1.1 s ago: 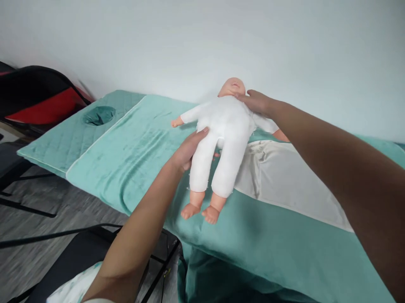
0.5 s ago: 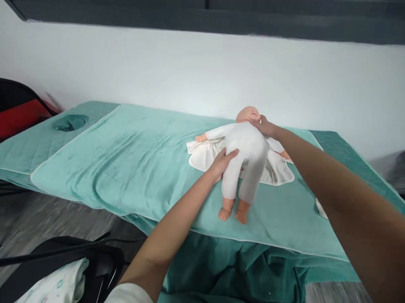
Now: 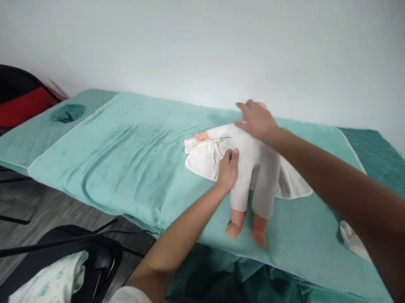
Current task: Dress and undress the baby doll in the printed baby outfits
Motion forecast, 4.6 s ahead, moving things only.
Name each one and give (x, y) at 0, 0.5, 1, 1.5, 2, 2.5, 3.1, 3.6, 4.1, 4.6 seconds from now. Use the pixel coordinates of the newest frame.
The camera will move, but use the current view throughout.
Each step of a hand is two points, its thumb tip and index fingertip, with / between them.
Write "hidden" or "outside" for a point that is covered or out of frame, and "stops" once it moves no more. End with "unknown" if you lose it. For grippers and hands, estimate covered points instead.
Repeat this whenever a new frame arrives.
baby doll with white cloth body: (253, 150) (259, 146) (265, 144) (265, 145) (261, 145) (256, 147) (257, 147) (247, 151) stops
white printed baby shirt: (209, 158) (223, 162) (222, 163) (224, 163) (211, 147) (226, 157) (228, 158) (230, 154) (243, 156) (241, 153)
left hand: (236, 149)/(237, 161) (216, 143)/(213, 137) (205, 139)/(205, 141) (210, 136)/(211, 142) (231, 139)/(229, 146) (228, 143)/(227, 145) (235, 122)/(233, 127) (250, 129)/(249, 132) (246, 129)/(249, 128) (232, 176)/(230, 179)
right hand: (236, 122)/(237, 108) (221, 136)/(222, 129) (218, 139)/(225, 136) (219, 140)/(227, 138) (230, 138)/(227, 137) (264, 135)/(270, 126) (280, 142)/(285, 132) (268, 147)/(272, 133) (269, 147)/(271, 135) (267, 149)/(271, 137)

